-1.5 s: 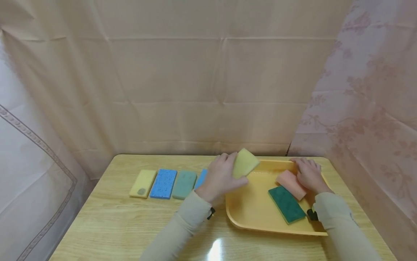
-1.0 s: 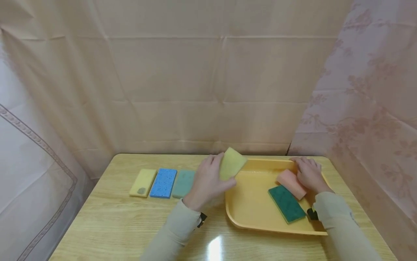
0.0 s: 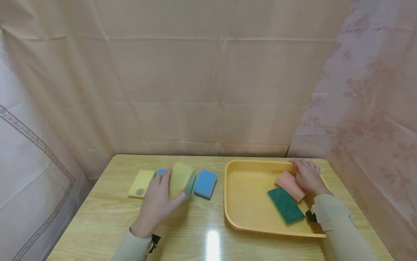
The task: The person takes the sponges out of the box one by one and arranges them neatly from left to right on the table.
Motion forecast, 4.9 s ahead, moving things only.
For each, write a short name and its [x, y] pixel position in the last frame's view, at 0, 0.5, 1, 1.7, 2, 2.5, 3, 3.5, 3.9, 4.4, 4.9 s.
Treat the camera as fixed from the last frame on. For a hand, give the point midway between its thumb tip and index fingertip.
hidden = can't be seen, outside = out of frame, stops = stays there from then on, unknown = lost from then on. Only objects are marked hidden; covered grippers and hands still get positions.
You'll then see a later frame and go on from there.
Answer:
long plain yellow sponge: [180, 181] [159, 190] [149, 206] [150, 210] [151, 208] [152, 207] [156, 204] [154, 208] stops
left hand: [177, 179] [154, 191] [145, 208] [145, 212] [145, 211] [147, 211] [150, 210] [158, 201] [181, 189] [206, 183] [227, 183]

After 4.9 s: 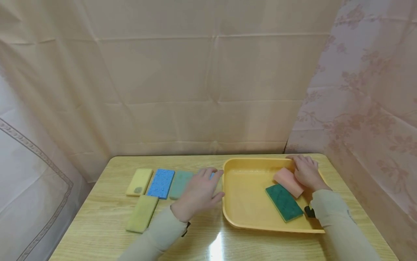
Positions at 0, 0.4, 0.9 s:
left hand: [224, 182] [240, 183] [261, 183]

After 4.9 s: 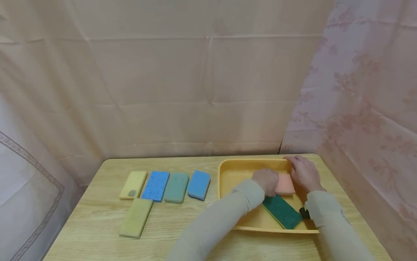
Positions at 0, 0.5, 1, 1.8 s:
pink sponge: [282, 183] [276, 182] [267, 176] [256, 162]
left hand: [275, 187] [269, 184] [261, 176] [249, 164]

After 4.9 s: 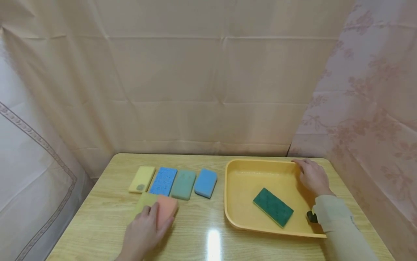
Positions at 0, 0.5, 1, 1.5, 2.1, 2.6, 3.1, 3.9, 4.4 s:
left hand: [165, 211] [170, 216] [171, 219] [172, 218] [172, 218] [172, 219] [173, 217] [175, 210] [198, 205]

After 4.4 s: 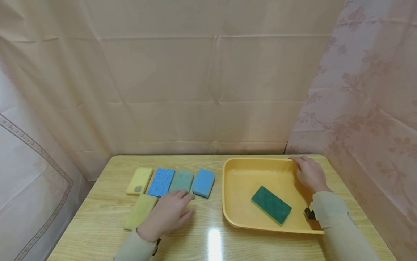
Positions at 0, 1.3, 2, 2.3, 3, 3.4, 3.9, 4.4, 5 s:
dark green scouring sponge: [271, 204] [271, 204] [271, 204] [271, 204] [271, 204] [276, 209] [276, 209] stops
left hand: [196, 205] [254, 194] [267, 199] [269, 201] [270, 206] [271, 206] [271, 207] stops

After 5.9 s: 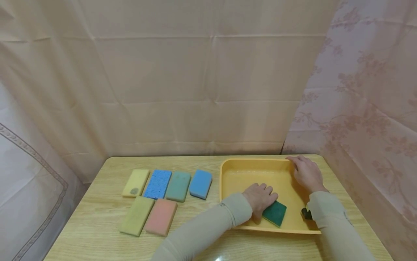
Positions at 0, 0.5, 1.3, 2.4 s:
dark green scouring sponge: [273, 212] [273, 211] [271, 206] [265, 196]
left hand: [267, 210] [267, 209] [267, 205] [262, 197]

